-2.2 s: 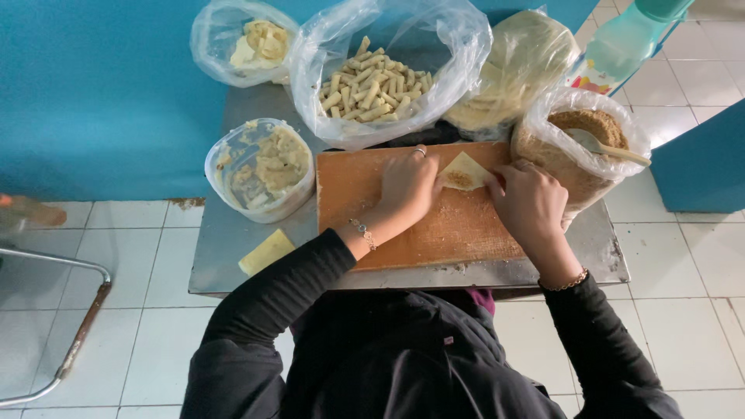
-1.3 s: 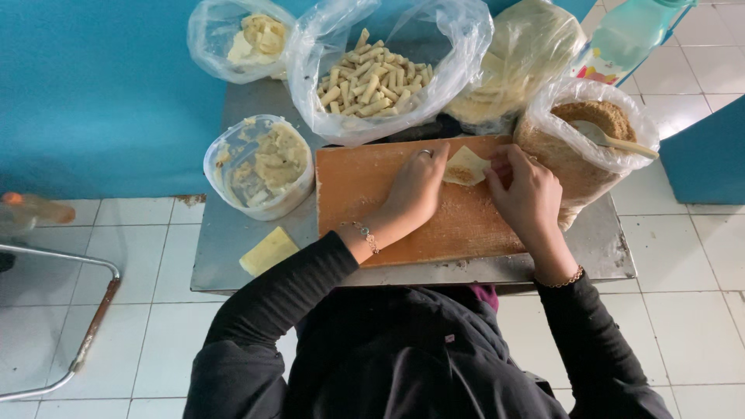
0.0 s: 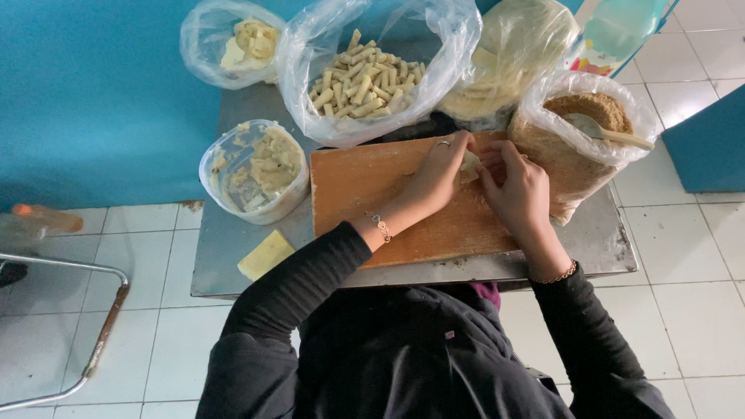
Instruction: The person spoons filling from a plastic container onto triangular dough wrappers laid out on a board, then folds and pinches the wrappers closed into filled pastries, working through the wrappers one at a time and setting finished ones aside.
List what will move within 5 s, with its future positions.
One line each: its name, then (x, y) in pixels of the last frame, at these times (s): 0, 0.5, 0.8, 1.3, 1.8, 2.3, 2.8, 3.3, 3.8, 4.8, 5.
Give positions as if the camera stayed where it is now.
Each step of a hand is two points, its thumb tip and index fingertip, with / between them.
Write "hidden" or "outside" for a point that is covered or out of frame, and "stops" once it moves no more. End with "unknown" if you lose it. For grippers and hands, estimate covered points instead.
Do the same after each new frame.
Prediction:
dough wrapper with brown filling: (469, 166) (465, 162) (463, 159) (461, 161) (461, 161) (463, 158) (459, 157) (462, 154) (459, 150) (464, 146) hidden
left hand: (453, 166)/(468, 151) (451, 167)/(469, 136) (458, 169)/(449, 170) (450, 190)/(452, 175) (454, 187)/(451, 173) (455, 170)/(446, 167) (448, 163)/(453, 162) (442, 168)/(447, 162) (451, 160)/(448, 160) (446, 161)/(444, 159) (444, 162)/(447, 163)
right hand: (479, 165)/(486, 149) (471, 173)/(477, 142) (480, 173)/(471, 143) (476, 182)/(473, 147) (477, 171)/(469, 147) (469, 178)/(469, 149) (474, 165)/(466, 158) (470, 176)/(470, 164) (475, 167)/(464, 162) (477, 167)/(470, 153) (471, 165)/(472, 158)

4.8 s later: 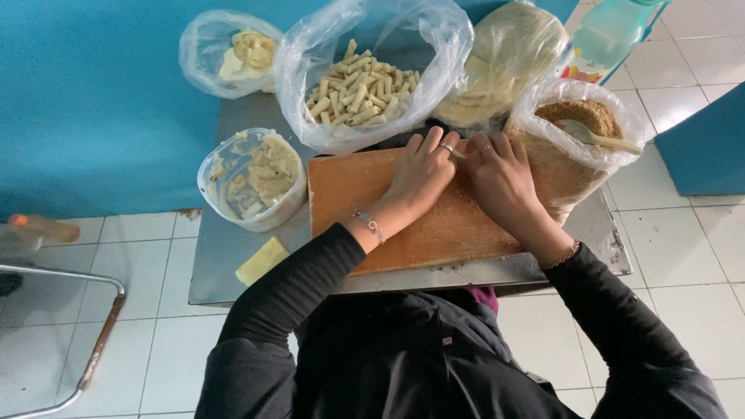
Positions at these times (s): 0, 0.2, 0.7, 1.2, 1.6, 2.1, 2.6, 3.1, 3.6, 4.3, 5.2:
dough wrapper with brown filling: (460, 152) hidden hidden hidden hidden (450, 148) (434, 160) hidden hidden hidden hidden
stack of yellow dough wrappers: (263, 262) (263, 262) (263, 262) (263, 262) (263, 262) (263, 262) (263, 262) (263, 262) (271, 267) (268, 251) (397, 227)
left hand: (442, 167)/(440, 166) (440, 168)/(443, 169) (438, 166)/(440, 163) (433, 163)/(438, 158) (428, 164)/(432, 159) (422, 165)/(447, 137) (259, 242)/(265, 223) (289, 266)/(262, 253) (289, 268)/(257, 255) (294, 237)/(281, 220) (412, 256)/(404, 239)
right hand: (472, 173)/(465, 159) (467, 171)/(468, 164) (471, 169)/(460, 153) (465, 171)/(462, 160) (464, 168)/(455, 147) (461, 155)/(455, 151) (444, 165)/(439, 150) (431, 135)/(421, 127) (466, 175)/(454, 176) (438, 177)/(431, 138) (421, 250)/(424, 236)

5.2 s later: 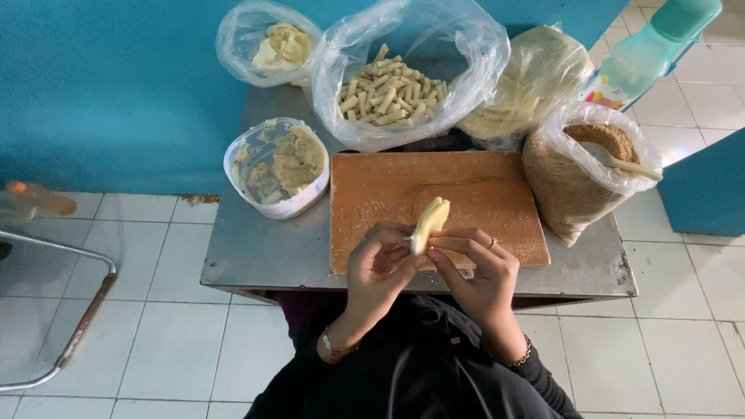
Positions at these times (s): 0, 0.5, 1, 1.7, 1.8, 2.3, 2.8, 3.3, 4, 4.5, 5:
stack of yellow dough wrappers: (430, 223) (450, 251) (447, 251) (446, 255) (448, 255) (409, 231) (409, 223) (416, 240) (361, 212) (384, 219) (391, 221)
thin single dough wrapper: hidden hidden hidden hidden hidden (448, 233) (479, 241) (452, 266) (539, 233) (500, 220) (495, 231)
left hand: (422, 260)/(415, 242) (435, 288)/(419, 296) (444, 304)/(425, 297) (440, 307)/(423, 295) (431, 296)/(417, 293) (388, 249)/(380, 257) (378, 240)/(370, 249) (374, 258)/(363, 262) (322, 244)/(312, 253) (344, 242)/(335, 249) (359, 240)/(348, 249)
right hand: (431, 255)/(435, 242) (452, 296)/(453, 277) (446, 315)/(462, 281) (445, 305)/(450, 294) (450, 297)/(456, 290) (481, 237)/(477, 232) (581, 216)/(574, 212) (461, 247)/(435, 242) (543, 237)/(540, 231) (485, 235)/(496, 223) (477, 250)/(487, 234)

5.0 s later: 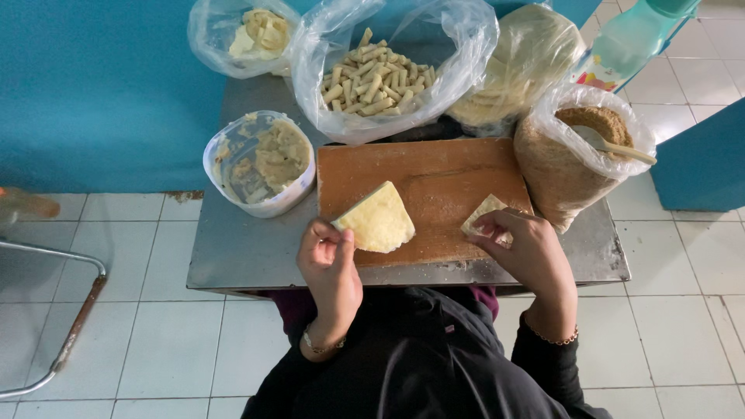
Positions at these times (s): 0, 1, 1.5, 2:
stack of yellow dough wrappers: (377, 220) (433, 229) (432, 238) (436, 241)
left hand: (350, 234)/(340, 244) (428, 274)/(429, 257) (420, 275)/(427, 274) (429, 282)/(429, 281)
right hand: (470, 238)/(480, 222) (430, 269)/(438, 259) (439, 295)/(444, 274) (435, 281)/(443, 271)

